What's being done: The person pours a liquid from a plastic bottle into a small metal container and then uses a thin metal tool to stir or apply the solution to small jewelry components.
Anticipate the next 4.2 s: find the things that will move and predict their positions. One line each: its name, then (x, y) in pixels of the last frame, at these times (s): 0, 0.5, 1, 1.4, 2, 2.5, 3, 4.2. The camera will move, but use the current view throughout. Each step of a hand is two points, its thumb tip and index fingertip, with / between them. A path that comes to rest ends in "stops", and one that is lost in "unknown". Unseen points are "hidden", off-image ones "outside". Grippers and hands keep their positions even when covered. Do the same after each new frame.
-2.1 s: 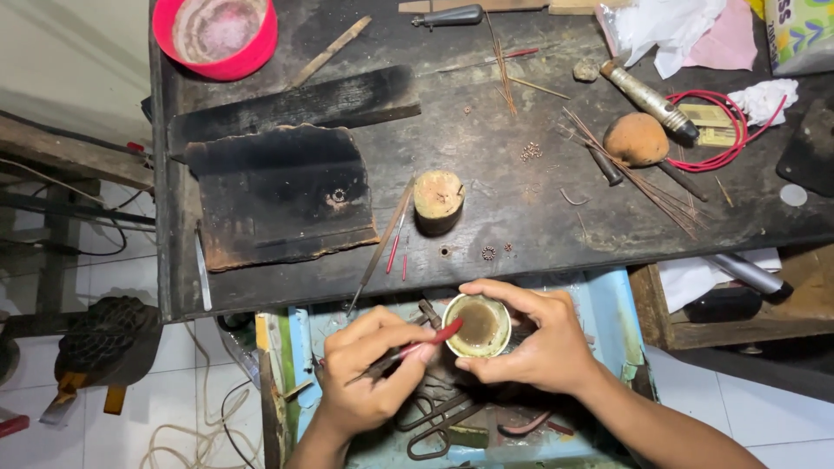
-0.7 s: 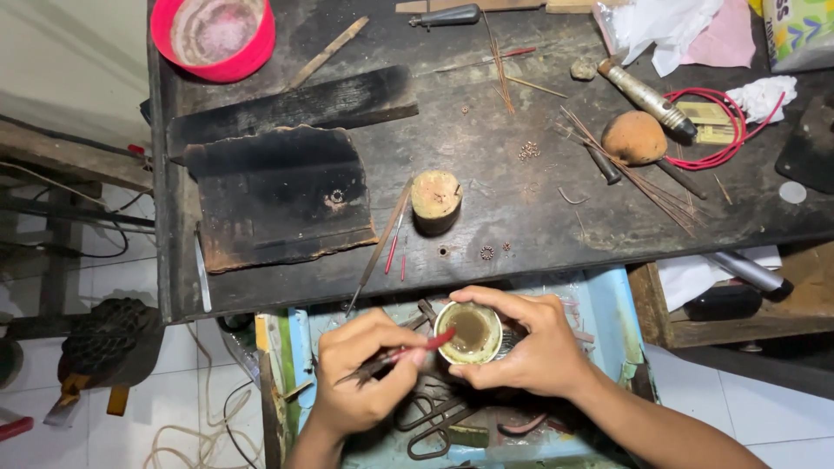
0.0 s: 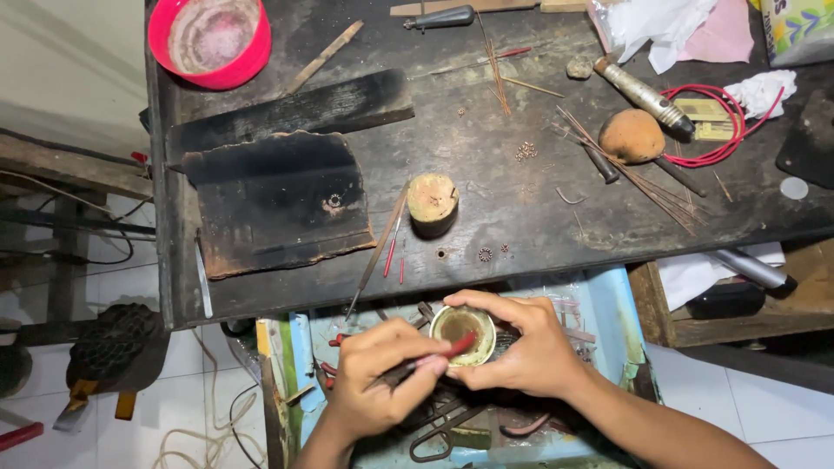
red-handled pliers: (420, 362) (406, 349) (405, 362) (416, 351) (411, 350) (393, 356) (415, 371) (416, 371)
left hand: (442, 359)/(449, 344) (428, 346)/(433, 329) (428, 360)/(434, 351) (436, 350)/(440, 332) (431, 347)/(439, 332) (418, 349)/(422, 341) (437, 369)/(443, 361) (439, 367)/(445, 358)

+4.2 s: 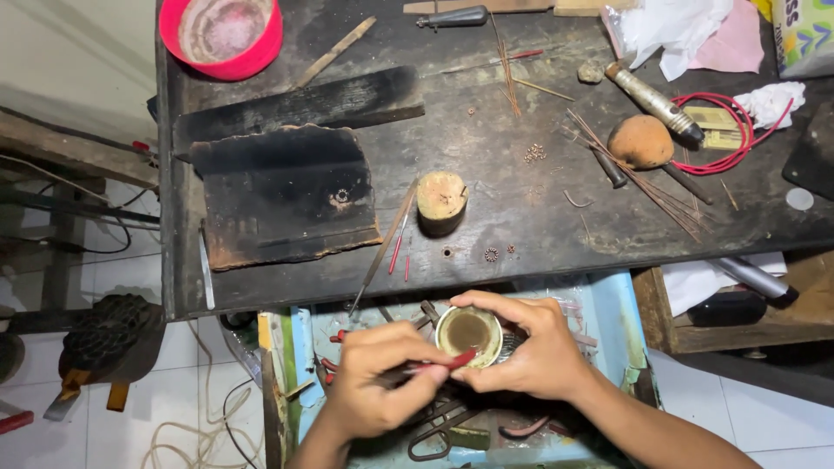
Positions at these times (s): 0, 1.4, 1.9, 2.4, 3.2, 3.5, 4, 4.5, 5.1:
red-handled pliers: (422, 369) (430, 351) (404, 356) (434, 366) (409, 345) (414, 345) (412, 366) (426, 361) (417, 368)
left hand: (446, 366)/(452, 357) (450, 354)/(456, 336) (429, 353)/(434, 346) (458, 369)/(463, 353) (430, 342)/(436, 329) (435, 343)/(440, 328) (436, 362)/(441, 358) (451, 363)/(461, 346) (444, 366)/(451, 355)

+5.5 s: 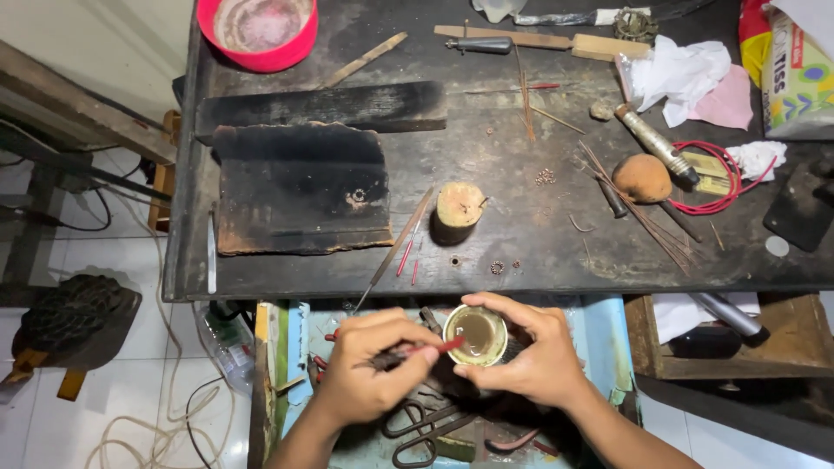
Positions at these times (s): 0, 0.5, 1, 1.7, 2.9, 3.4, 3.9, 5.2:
small round metal cup: (476, 336) (475, 335) (477, 331) (486, 314) (475, 287) (411, 216) (403, 214) (395, 214)
red-handled pliers: (408, 350) (438, 365) (432, 346) (408, 383) (461, 419) stops
left hand: (434, 348)/(440, 345) (463, 364)/(469, 356) (455, 350)/(464, 332) (427, 391)/(443, 390) (489, 316)/(457, 260) (432, 231)/(396, 200) (424, 231)/(385, 198) (419, 229)/(372, 199)
right hand: (457, 370)/(465, 304) (469, 365)/(466, 305) (459, 362)/(465, 302) (465, 348)/(487, 272) (537, 291)/(503, 253) (560, 270)/(583, 260) (605, 296)/(612, 341) (585, 329)/(588, 322)

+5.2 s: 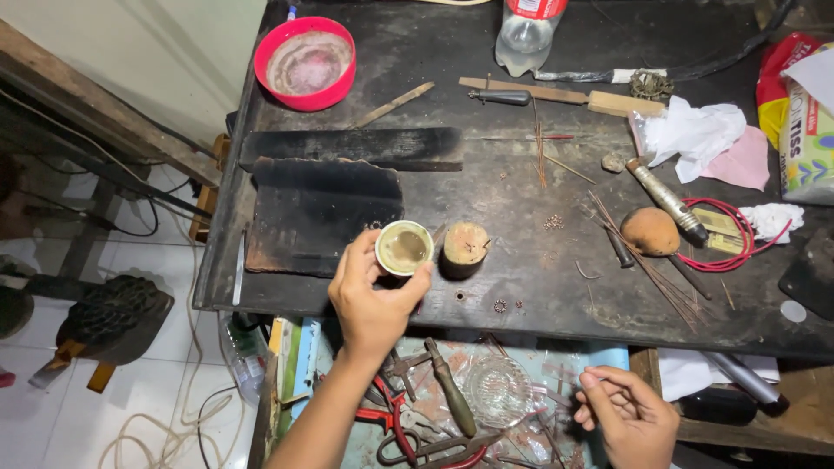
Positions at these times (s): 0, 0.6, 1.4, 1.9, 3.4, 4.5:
small round metal cup: (404, 249) (411, 255) (415, 256) (412, 257) (417, 267) (453, 317)
left hand: (426, 264)/(384, 234) (434, 271)/(395, 240) (438, 272)/(398, 241) (436, 271)/(393, 243) (440, 282)/(398, 251) (469, 340)/(438, 297)

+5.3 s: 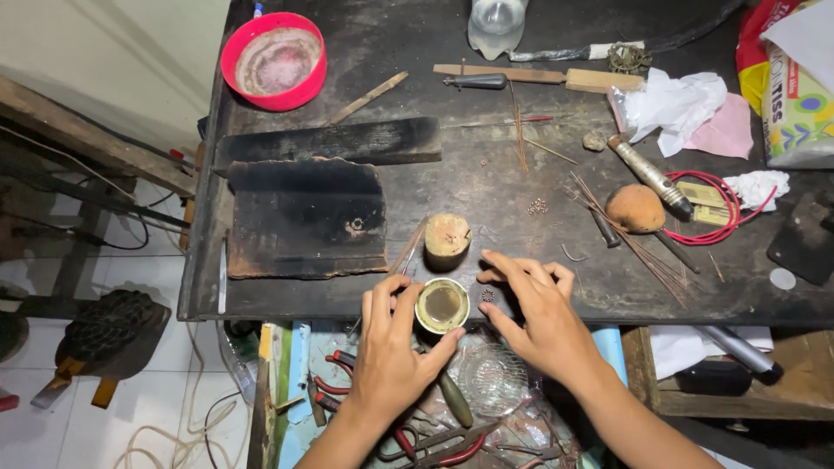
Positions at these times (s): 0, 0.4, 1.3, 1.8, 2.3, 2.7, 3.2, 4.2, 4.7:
small round metal cup: (442, 306) (463, 303) (474, 297) stops
short thin red wire applicator: hidden hidden hidden (437, 305) (454, 295) (452, 295) (457, 290) (457, 296) (460, 308)
small beaded copper jewelry ring: (486, 296) (502, 299) (526, 288) (526, 286) (519, 288) (517, 286) (516, 288) (506, 297) (500, 305)
left hand: (459, 330)/(427, 287) (479, 329)/(445, 282) (401, 304)/(396, 314) (422, 312)/(434, 305) (440, 302)/(444, 297) (444, 299)/(448, 294) (445, 296)/(447, 292) (442, 299)/(446, 294) (440, 310)/(446, 306)
right hand: (484, 307)/(482, 256) (500, 306)/(501, 263) (534, 297)/(547, 269) (529, 298)/(528, 280) (520, 304)/(524, 282) (518, 301)/(526, 278) (518, 303)/(522, 281) (507, 312)/(509, 291) (501, 317)/(504, 295)

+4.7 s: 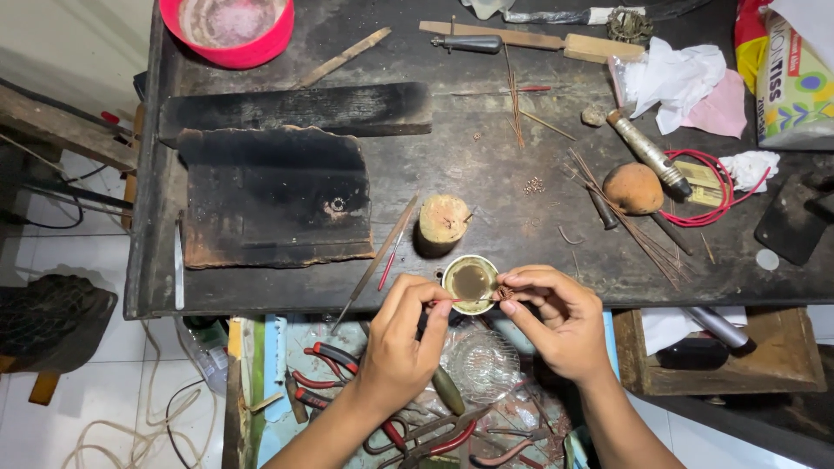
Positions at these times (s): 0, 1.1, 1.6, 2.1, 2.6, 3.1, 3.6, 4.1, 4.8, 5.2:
short thin red wire applicator: (465, 301) (466, 302) (465, 300) (465, 302) (464, 302) (458, 284) (459, 286) (466, 299) stops
left hand: (443, 304)/(448, 299) (447, 305)/(452, 296) (447, 307)/(452, 298) (445, 305)/(450, 296) (443, 305)/(446, 296) (443, 291)/(442, 283) (447, 292)/(446, 286) (446, 306)/(451, 297) stops

